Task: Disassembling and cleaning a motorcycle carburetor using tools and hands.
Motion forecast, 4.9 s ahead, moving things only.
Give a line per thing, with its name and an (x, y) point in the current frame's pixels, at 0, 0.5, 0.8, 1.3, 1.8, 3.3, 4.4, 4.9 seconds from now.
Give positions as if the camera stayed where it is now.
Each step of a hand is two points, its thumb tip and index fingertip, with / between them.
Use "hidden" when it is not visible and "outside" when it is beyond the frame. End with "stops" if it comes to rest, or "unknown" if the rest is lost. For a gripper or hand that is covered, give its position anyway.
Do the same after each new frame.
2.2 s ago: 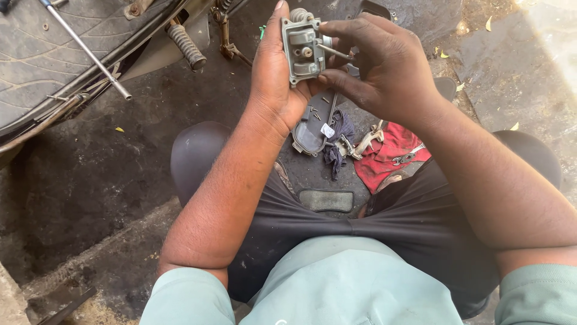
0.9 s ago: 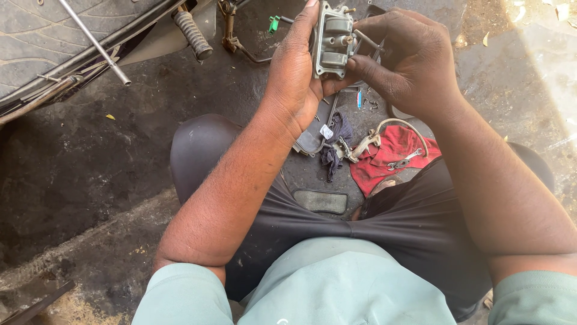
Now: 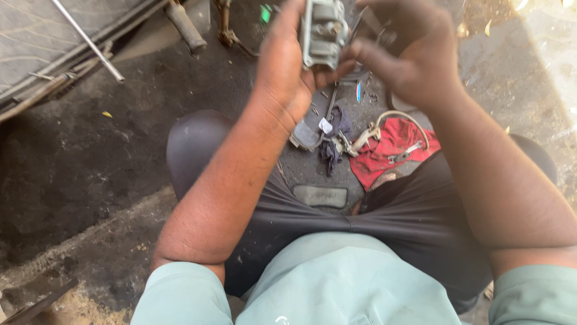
grey metal carburetor body: (324, 32) (253, 44) (282, 46) (287, 44) (268, 42) (312, 51) (296, 54) (296, 61)
green-handled screwdriver: (362, 18) hidden hidden hidden hidden (339, 56) (311, 63) (307, 73)
left hand: outside/(330, 10) outside/(260, 14) (243, 8)/(287, 25) (259, 10)/(296, 22) (241, 8)/(274, 20) (294, 18)/(311, 39) (279, 24)/(294, 35) (280, 29)/(294, 42)
right hand: (354, 50)/(361, 15) (334, 105)/(334, 99) (328, 120)/(328, 114) (325, 125)/(327, 123) (316, 119)/(315, 113) (321, 63)/(316, 48) (305, 68)/(315, 53) (311, 73)/(320, 57)

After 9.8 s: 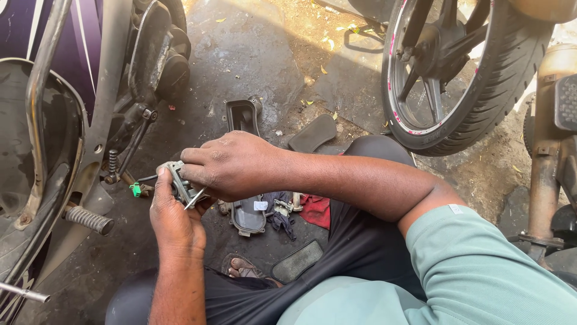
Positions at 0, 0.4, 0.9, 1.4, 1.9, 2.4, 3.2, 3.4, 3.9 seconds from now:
green-handled screwdriver: (196, 198) (197, 197) (194, 197) (204, 133) (195, 123) (192, 126) (223, 106) (224, 118) (220, 136)
right hand: (206, 192)/(196, 173) (204, 194)/(197, 174) (203, 195)/(194, 175) (203, 145)/(203, 122) (216, 137)/(202, 130) (211, 139)/(205, 133) (225, 120)/(215, 107) (237, 119)/(223, 104) (227, 141)/(213, 122)

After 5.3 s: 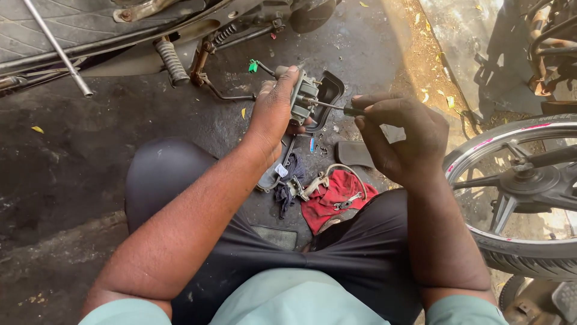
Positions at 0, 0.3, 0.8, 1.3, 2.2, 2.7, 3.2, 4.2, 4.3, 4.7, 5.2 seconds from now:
grey metal carburetor body: (303, 97) (305, 99) (301, 104) (299, 104) (297, 102) (296, 102) (296, 101) (299, 91) (298, 91) (291, 75) (292, 74)
green-handled screwdriver: (348, 110) (349, 108) (357, 115) (353, 111) (358, 111) (355, 109) (352, 110) (346, 105) (345, 104) (335, 112) (320, 108)
left hand: (293, 69)/(297, 86) (294, 71)/(301, 86) (293, 75)/(300, 89) (292, 75)/(299, 89) (288, 75)/(296, 89) (288, 74)/(296, 88) (288, 72)/(297, 87) (289, 63)/(288, 81) (289, 64)/(288, 81) (292, 55)/(273, 67) (302, 60)/(273, 67)
right hand: (360, 114)/(371, 110) (360, 115)/(371, 109) (359, 125)/(372, 113) (356, 124)/(375, 112) (359, 122)/(379, 111) (361, 122)/(381, 106) (359, 121)/(378, 111) (357, 115)/(376, 106) (356, 115)/(374, 106) (341, 126)/(342, 106) (330, 125)/(324, 105)

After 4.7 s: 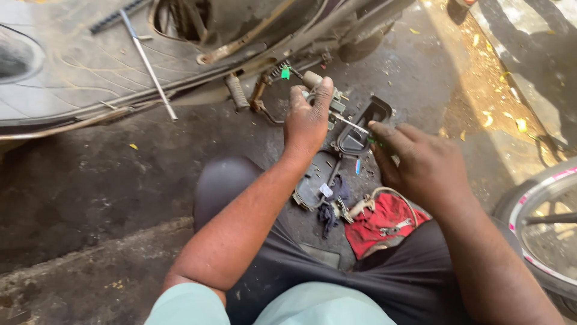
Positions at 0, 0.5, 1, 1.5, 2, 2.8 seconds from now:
grey metal carburetor body: (328, 99) (328, 98) (328, 101) (327, 95) (328, 96) (313, 109)
green-handled screwdriver: (365, 133) (352, 129) (350, 129) (348, 126) (350, 126) (387, 127)
left hand: (328, 82)/(313, 92) (337, 86)/(312, 93) (337, 89)/(312, 92) (336, 88)/(311, 90) (338, 89)/(314, 91) (305, 83)/(312, 94)
right hand: (372, 145)/(372, 127) (362, 145)/(356, 126) (360, 145)/(355, 126) (360, 142)/(354, 125) (361, 141)/(356, 125) (393, 136)/(390, 127)

